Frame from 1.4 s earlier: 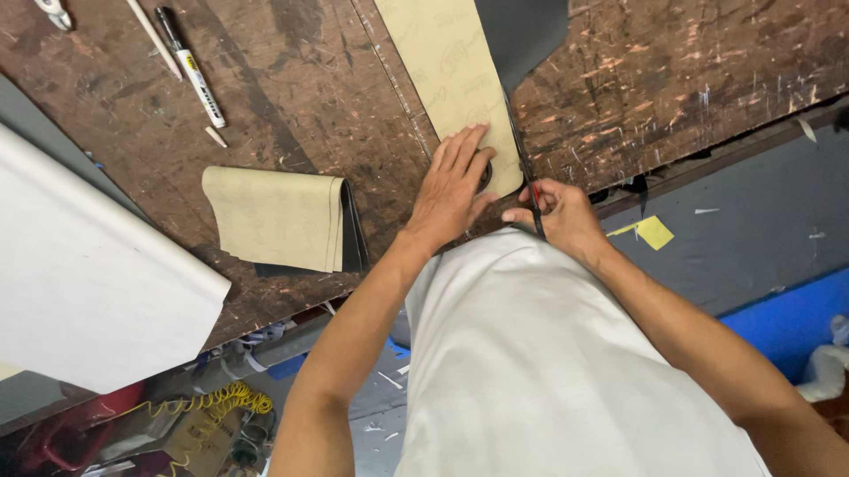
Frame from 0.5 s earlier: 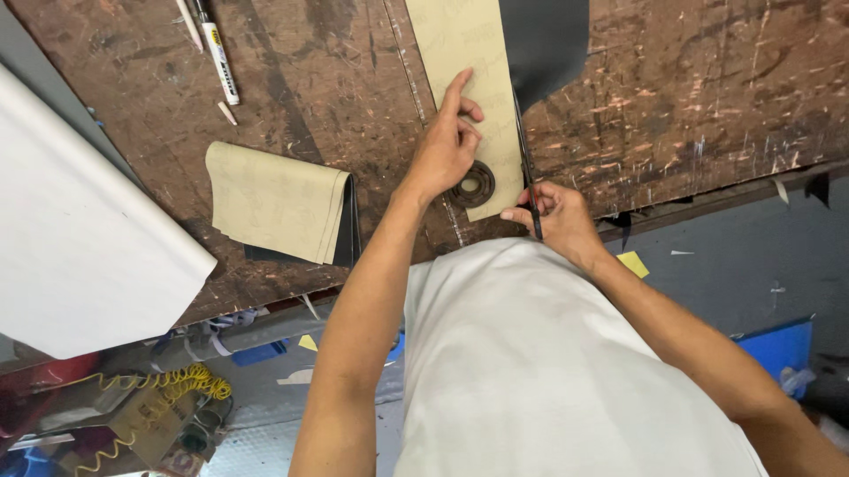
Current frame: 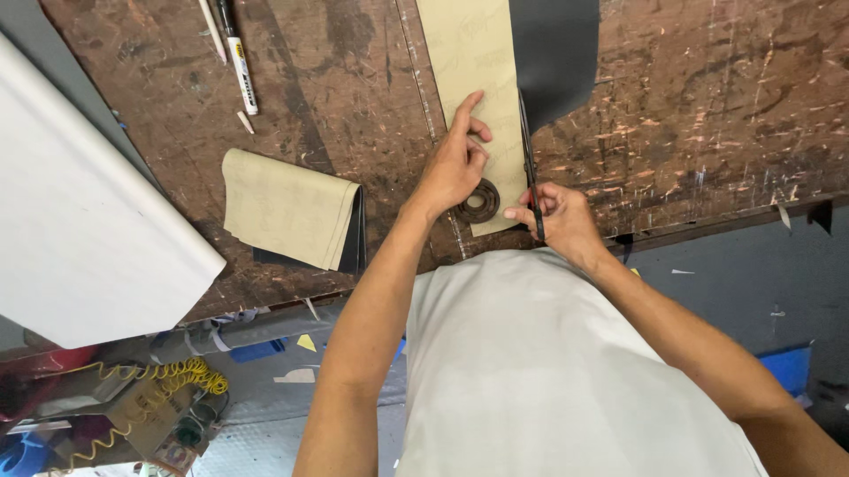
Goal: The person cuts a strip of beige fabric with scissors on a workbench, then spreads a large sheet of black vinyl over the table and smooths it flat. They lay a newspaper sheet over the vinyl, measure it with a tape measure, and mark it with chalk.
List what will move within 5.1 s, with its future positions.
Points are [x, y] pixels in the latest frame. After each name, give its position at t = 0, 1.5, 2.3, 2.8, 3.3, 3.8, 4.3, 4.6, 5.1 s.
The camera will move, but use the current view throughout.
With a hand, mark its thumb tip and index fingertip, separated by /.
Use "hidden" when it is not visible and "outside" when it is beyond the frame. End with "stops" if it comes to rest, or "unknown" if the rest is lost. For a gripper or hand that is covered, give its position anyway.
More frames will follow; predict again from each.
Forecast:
red and black handled scissors: [532, 179] [522, 101] [516, 48] [516, 21] outside outside outside outside outside
left hand: [478, 156]/[479, 95] [478, 157]/[477, 94] [477, 159]/[476, 96] [484, 138]/[489, 88] outside outside outside outside outside
right hand: [507, 211]/[521, 203] [493, 141]/[511, 137] [487, 87]/[503, 87] [489, 61]/[505, 60] [486, 30]/[503, 30] [490, 3]/outside outside outside outside

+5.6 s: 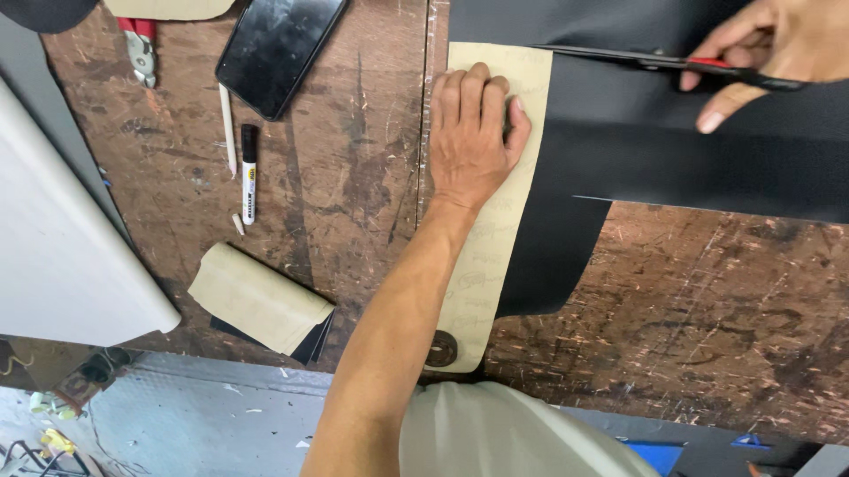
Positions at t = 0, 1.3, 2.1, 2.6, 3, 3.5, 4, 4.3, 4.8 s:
red and black handled scissors: [670, 62] [577, 51] [705, 194] [709, 190] [678, 189] [648, 293] [472, 390] [436, 389] [513, 391]
small black vinyl offcut with beige backing: hidden hidden [565, 256] [565, 256] [565, 256] [601, 409] hidden hidden hidden
left hand: [515, 101]/[501, 83] [513, 103]/[500, 85] [551, 286]/[540, 240] [546, 285]/[532, 236] [556, 278]/[550, 231] [559, 422]/[585, 388] [391, 296]/[397, 283] [415, 221]/[413, 185] [487, 163]/[478, 94]
right hand: [696, 129]/[686, 92] [614, 116]/[620, 71] [754, 252]/[738, 203] [742, 250]/[741, 213] [703, 259]/[708, 210] [639, 355]/[656, 305] [445, 406]/[464, 383] [409, 400]/[429, 383] [483, 396]/[499, 386]

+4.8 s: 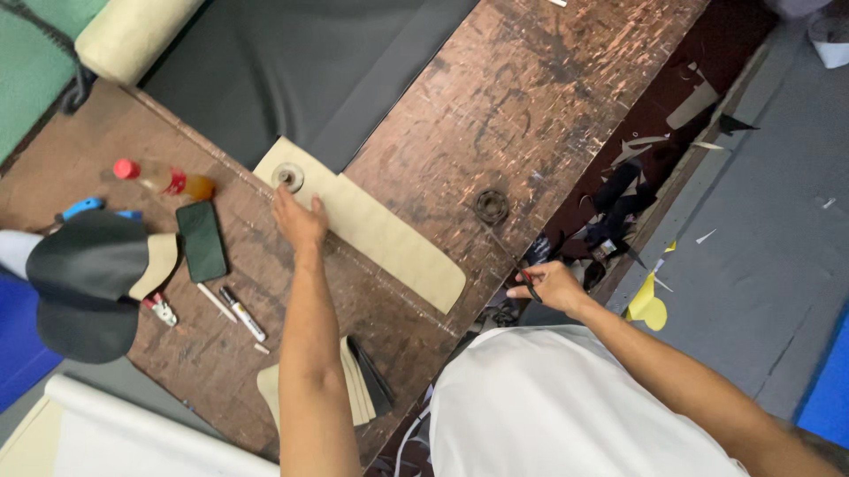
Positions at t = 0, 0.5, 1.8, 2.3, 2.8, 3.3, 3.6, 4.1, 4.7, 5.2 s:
red and black handled scissors: [517, 269] [557, 220] outside outside outside outside outside outside outside outside
pale round weight with a knob: [288, 178] [311, 183] hidden hidden hidden hidden outside stops
left hand: [317, 189]/[274, 171] [315, 176]/[302, 180] outside outside outside outside outside outside outside outside
right hand: [505, 292]/[516, 281] [572, 256]/[566, 235] outside outside outside outside outside outside outside outside

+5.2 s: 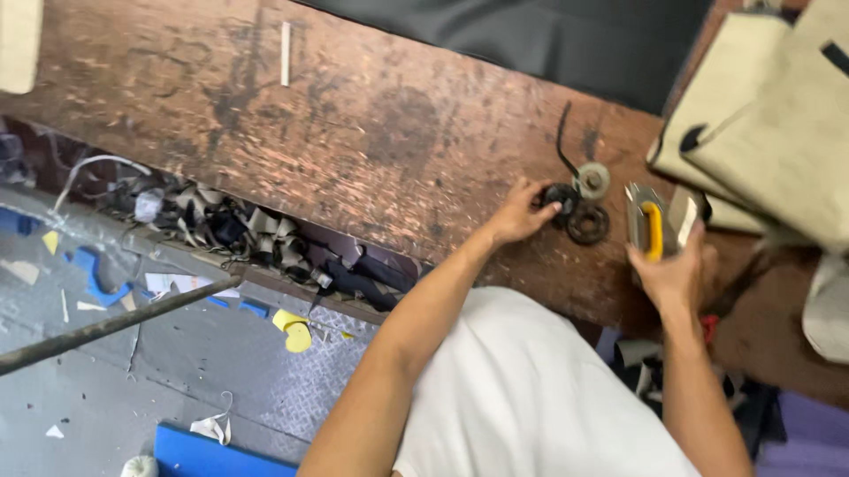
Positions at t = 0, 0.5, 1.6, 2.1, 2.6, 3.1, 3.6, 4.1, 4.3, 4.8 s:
long beige fabric strip: [16, 46] [16, 46] [16, 46] [16, 46] [16, 46] [16, 46] outside outside outside outside
white chalk stick: [285, 53] [285, 53] [588, 228] [736, 243] hidden hidden hidden hidden hidden [737, 249]
left hand: [566, 201]/[558, 171] [391, 116]/[392, 115] [496, 235]/[503, 230] [392, 231]/[395, 224] [192, 133]/[186, 126] outside [22, 44]/outside outside outside outside
right hand: [629, 246]/[705, 214] [645, 249]/[679, 236] [581, 247]/[567, 233] [716, 227]/[729, 230] [653, 216]/[673, 206] [493, 164]/[502, 156] [465, 184]/[476, 178] [460, 212]/[472, 207] [459, 226]/[472, 218] [456, 211]/[469, 205]

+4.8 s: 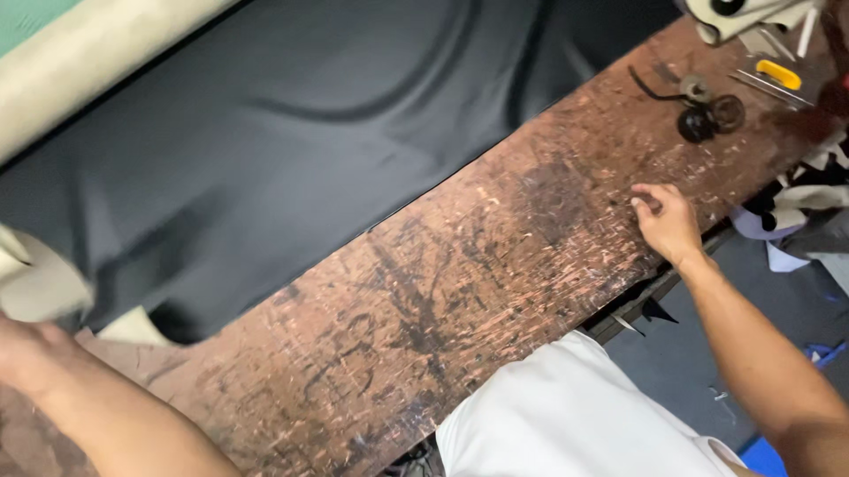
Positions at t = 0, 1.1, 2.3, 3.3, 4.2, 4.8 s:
long beige fabric strip: [37, 281] [355, 323] stops
large black vinyl sheet on a roll: [305, 146] [305, 146] [305, 146] [335, 131] [388, 212] [448, 244]
metal staple gun with yellow grip: [776, 78] [779, 69] [789, 61] hidden hidden hidden
left hand: [17, 297]/outside [722, 156]/[680, 107] [623, 134]/[609, 122] [203, 302]/[218, 297] [285, 373]/[302, 392] [325, 424]/[342, 444]
right hand: [636, 204]/[637, 191] [747, 102]/[781, 38] [776, 70]/[780, 46] [565, 31]/[567, 45] [619, 149]/[632, 156] [677, 196]/[681, 217]

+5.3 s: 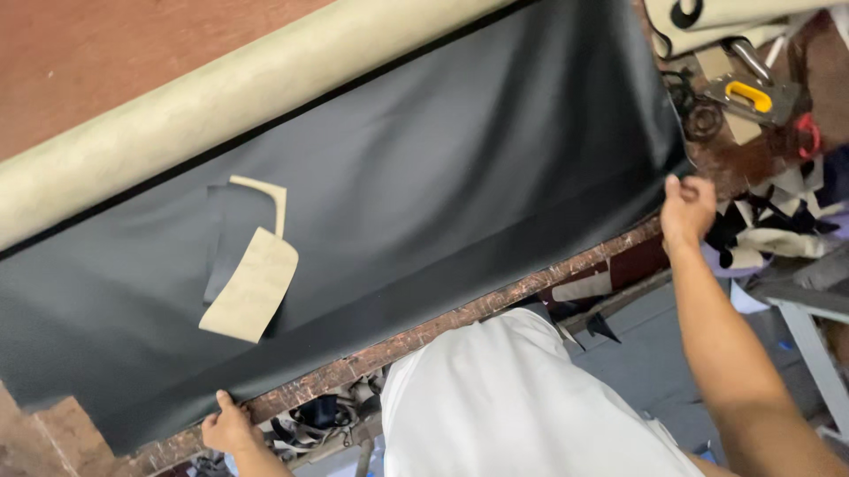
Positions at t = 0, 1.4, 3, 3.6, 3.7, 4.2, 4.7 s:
large black vinyl sheet on a roll: [385, 225] [386, 215] [339, 188] [350, 177] [350, 177] [350, 177] [323, 171]
left hand: [214, 384]/[220, 399] [232, 361]/[244, 387] [246, 373]/[265, 397] [235, 370]/[205, 387] [245, 316]/[211, 326] [330, 105]/[288, 79] [448, 221]/[415, 177]
right hand: [667, 172]/[682, 176] [572, 123]/[589, 90] outside [548, 158]/[562, 125] [561, 158]/[577, 126] [625, 216]/[674, 207] [608, 170]/[623, 161]

